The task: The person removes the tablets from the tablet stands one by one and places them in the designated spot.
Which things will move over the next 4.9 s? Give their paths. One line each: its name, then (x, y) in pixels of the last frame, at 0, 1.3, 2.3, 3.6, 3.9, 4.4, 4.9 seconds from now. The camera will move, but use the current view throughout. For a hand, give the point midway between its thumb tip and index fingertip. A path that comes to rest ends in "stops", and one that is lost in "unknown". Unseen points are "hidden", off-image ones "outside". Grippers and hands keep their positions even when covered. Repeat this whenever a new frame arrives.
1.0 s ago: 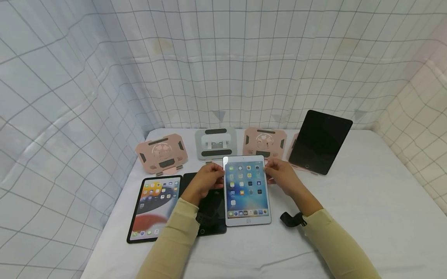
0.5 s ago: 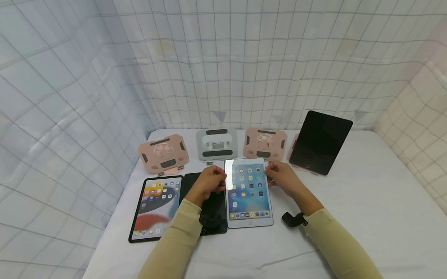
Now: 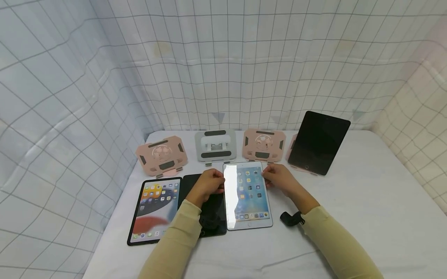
left hand: (218, 178) (216, 183) (214, 184) (239, 177) (252, 176) (270, 168) (279, 155)
right hand: (255, 174) (254, 177) (254, 178) (267, 177) (278, 174) (301, 167) (320, 161)

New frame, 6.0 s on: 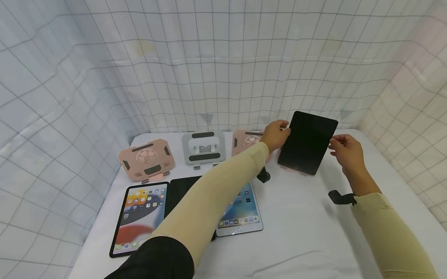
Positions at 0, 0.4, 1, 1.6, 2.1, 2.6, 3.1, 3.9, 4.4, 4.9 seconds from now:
black tablet with dark screen: (307, 143) (308, 143) (308, 145) (310, 146) (301, 152) (295, 161) (293, 172) (286, 186) (283, 189) (281, 192)
left hand: (282, 126) (284, 124) (283, 127) (284, 129) (274, 134) (267, 143) (262, 153) (255, 166) (253, 171) (251, 174)
right hand: (324, 138) (323, 137) (324, 138) (327, 139) (317, 145) (312, 150) (310, 159) (301, 170) (296, 171) (290, 173)

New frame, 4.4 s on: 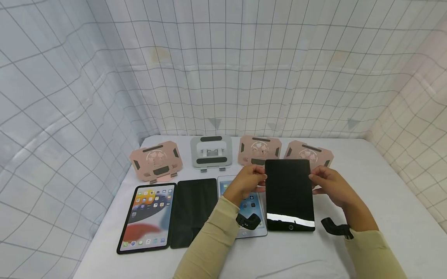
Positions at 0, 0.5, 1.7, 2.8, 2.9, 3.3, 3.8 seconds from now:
black tablet with dark screen: (289, 195) (287, 198) (285, 201) (283, 205) stops
left hand: (259, 175) (257, 178) (254, 183) stops
right hand: (303, 177) (296, 179) (291, 183) (290, 189) stops

